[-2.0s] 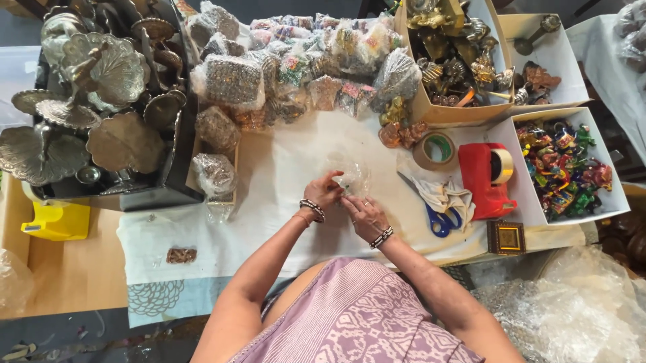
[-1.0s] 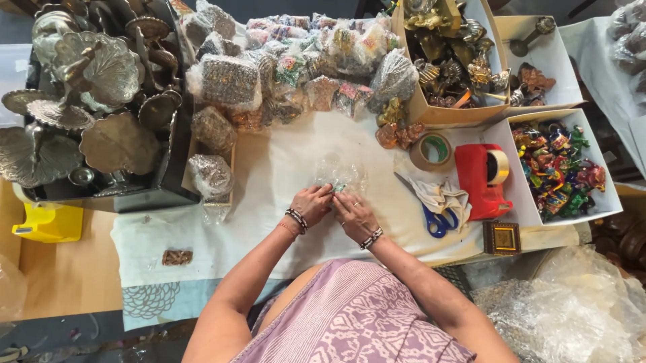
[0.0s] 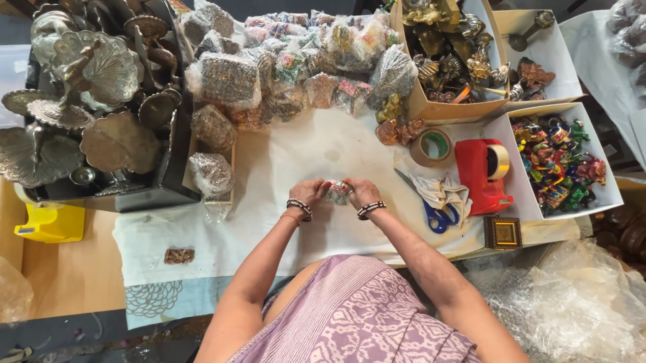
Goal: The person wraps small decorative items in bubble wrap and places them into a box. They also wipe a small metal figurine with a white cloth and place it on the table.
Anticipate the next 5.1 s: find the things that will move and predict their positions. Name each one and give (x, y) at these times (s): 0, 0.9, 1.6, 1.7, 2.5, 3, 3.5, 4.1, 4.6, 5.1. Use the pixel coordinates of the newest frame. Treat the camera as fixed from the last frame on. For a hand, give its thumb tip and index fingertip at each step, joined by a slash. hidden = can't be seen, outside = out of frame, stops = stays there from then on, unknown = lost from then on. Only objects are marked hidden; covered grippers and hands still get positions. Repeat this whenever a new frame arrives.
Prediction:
left hand: (330, 183)/(324, 189) (335, 207)/(342, 182) (336, 190)/(332, 176) (336, 188)/(331, 178) (338, 187)/(336, 185) (344, 188)/(342, 178) (329, 174)/(329, 168) (340, 185)/(337, 181) (345, 195)/(338, 180) (331, 185)/(327, 179)
right hand: (348, 187)/(342, 180) (349, 189)/(352, 186) (343, 190)/(346, 182) (345, 189)/(347, 185) (348, 187)/(349, 189) (349, 190)/(346, 187) (363, 182)/(356, 179) (340, 199)/(352, 179) (348, 198)/(351, 196) (331, 217)/(332, 189)

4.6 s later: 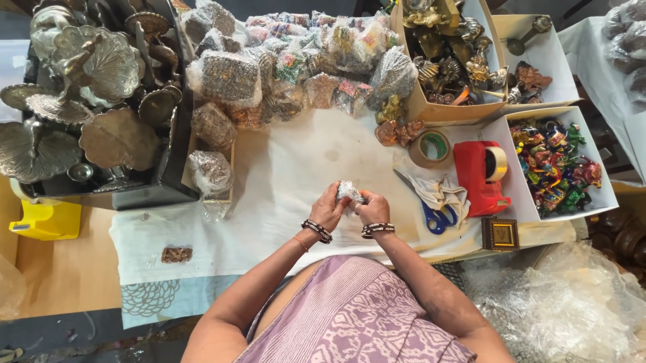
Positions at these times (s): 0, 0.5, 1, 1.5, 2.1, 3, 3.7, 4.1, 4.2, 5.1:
small colorful ornament in bubble wrap: (348, 192) (333, 192) (354, 192) (353, 191) (353, 194) (301, 137) (330, 55) (333, 68) stops
left hand: (347, 196)/(340, 181) (332, 186)/(329, 180) (339, 193)/(345, 200) (343, 198)/(343, 188) (346, 202)/(345, 198) (302, 142)/(298, 131) (329, 58)/(322, 45) (331, 64)/(324, 56) (331, 64)/(325, 57) (324, 223)/(326, 198)
right hand: (349, 200)/(352, 197) (333, 217)/(335, 189) (358, 197)/(355, 185) (361, 186)/(355, 183) (358, 190)/(355, 186) (352, 201)/(360, 178) (350, 196)/(358, 172) (350, 196)/(357, 172) (350, 196)/(357, 171) (350, 201)/(356, 178)

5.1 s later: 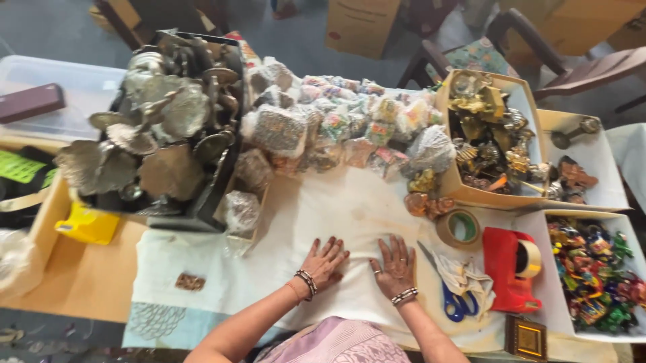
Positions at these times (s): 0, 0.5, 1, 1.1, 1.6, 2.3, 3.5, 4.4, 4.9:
small metal figurine: (519, 161) (519, 161) (519, 161) (519, 161) (519, 161) (519, 161) (525, 160) (507, 221) (408, 265)
left hand: (340, 276)/(347, 251) (278, 281)/(277, 262) (325, 279)/(326, 247) (330, 278)/(330, 247) (329, 281)/(330, 251) (417, 309)/(424, 304) (402, 281)/(403, 258) (397, 281)/(397, 259) (394, 281)/(387, 253)
right hand: (371, 261)/(381, 239) (373, 260)/(382, 238) (367, 290)/(370, 266) (366, 308)/(369, 281) (369, 324)/(376, 304) (468, 309)/(431, 291) (531, 156)/(527, 141) (526, 213)/(525, 205) (414, 264)/(414, 253)

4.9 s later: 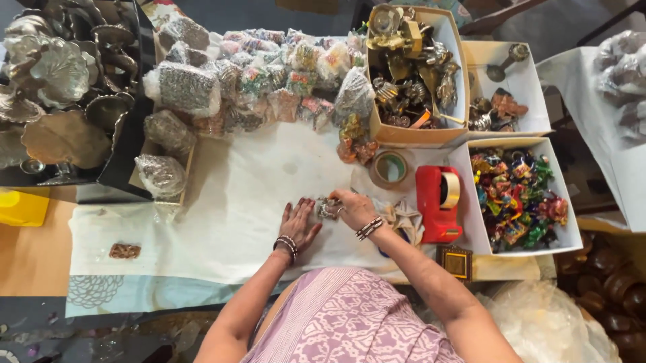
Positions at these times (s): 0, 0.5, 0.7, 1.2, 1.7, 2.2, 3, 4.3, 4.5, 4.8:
white wiping cloth: (402, 217) (412, 226) (390, 208) (352, 203) (358, 197) (325, 202) (346, 193) (353, 205) stops
small metal figurine: (329, 208) (330, 203) (328, 202) (315, 215) (323, 207) (312, 216) (323, 208) (324, 208) (319, 204) (320, 204)
left hand: (321, 225)/(313, 200) (326, 233)/(318, 203) (324, 226)/(317, 207) (320, 224)/(309, 204) (317, 225)/(310, 204) (316, 224)/(310, 201) (317, 226)/(310, 202) (317, 228)/(312, 203) (317, 221)/(312, 201) (299, 198)/(307, 214)
right hand: (333, 205)/(333, 195) (370, 207)/(377, 192) (392, 213)/(389, 200) (324, 212)/(315, 198) (360, 209)/(348, 194) (325, 208)/(318, 197) (349, 199)/(343, 190) (354, 216)/(354, 203) stops

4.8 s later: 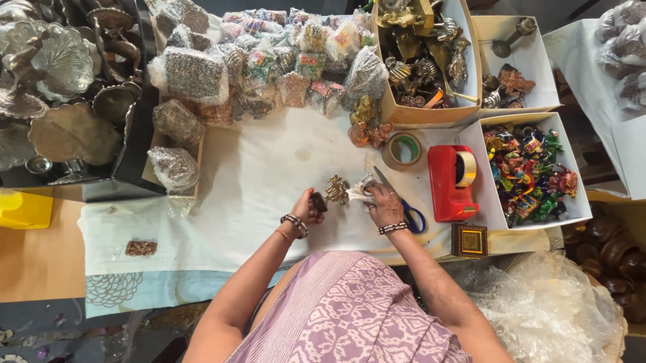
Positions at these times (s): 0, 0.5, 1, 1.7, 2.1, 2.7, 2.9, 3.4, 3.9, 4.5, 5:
white wiping cloth: (361, 192) (323, 191) (330, 179) (333, 191) (331, 187) (332, 190) (346, 182) (364, 190) (364, 189) (347, 184) (349, 186)
small metal figurine: (334, 191) (323, 204) (326, 198) (319, 199) (320, 202) (328, 195) (331, 193) (327, 186) (321, 186) (334, 202) (333, 201)
left hand: (312, 186)/(321, 201) (322, 209)/(312, 187) (321, 210)/(314, 193) (320, 211)/(315, 194) (321, 210)/(314, 193) (318, 211)/(314, 193) (322, 212)/(315, 194) (314, 188)/(310, 200) (321, 203)/(305, 183) (327, 217)/(319, 192) (326, 216)/(318, 193)
right hand: (371, 204)/(369, 187) (334, 201)/(329, 191) (338, 189)/(334, 176) (337, 202)/(332, 194) (332, 197)/(329, 185) (335, 197)/(329, 188) (350, 196)/(349, 182) (372, 201)/(369, 187) (372, 199)/(369, 185) (349, 194)/(347, 183) (351, 196)/(353, 188)

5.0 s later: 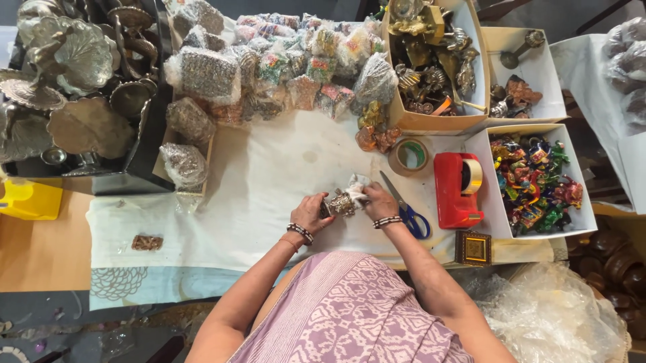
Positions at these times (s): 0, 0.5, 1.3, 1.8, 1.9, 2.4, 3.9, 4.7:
white wiping cloth: (356, 189) (374, 188) (375, 186) (340, 209) (348, 203) (342, 202) (348, 193) (340, 200)
small metal figurine: (340, 204) (348, 190) (332, 199) (327, 210) (331, 207) (327, 207) (332, 206) (321, 212)
left hand: (333, 218)/(326, 195) (348, 209)/(336, 187) (328, 211)/(320, 206) (329, 215)/(322, 211) stops
right hand: (358, 199)/(360, 191) (362, 187)/(359, 187) (372, 182)/(381, 179) (345, 211)/(336, 201) (351, 204)/(345, 196) (345, 203)/(343, 199) (350, 195)/(350, 191) (340, 205)/(333, 202)

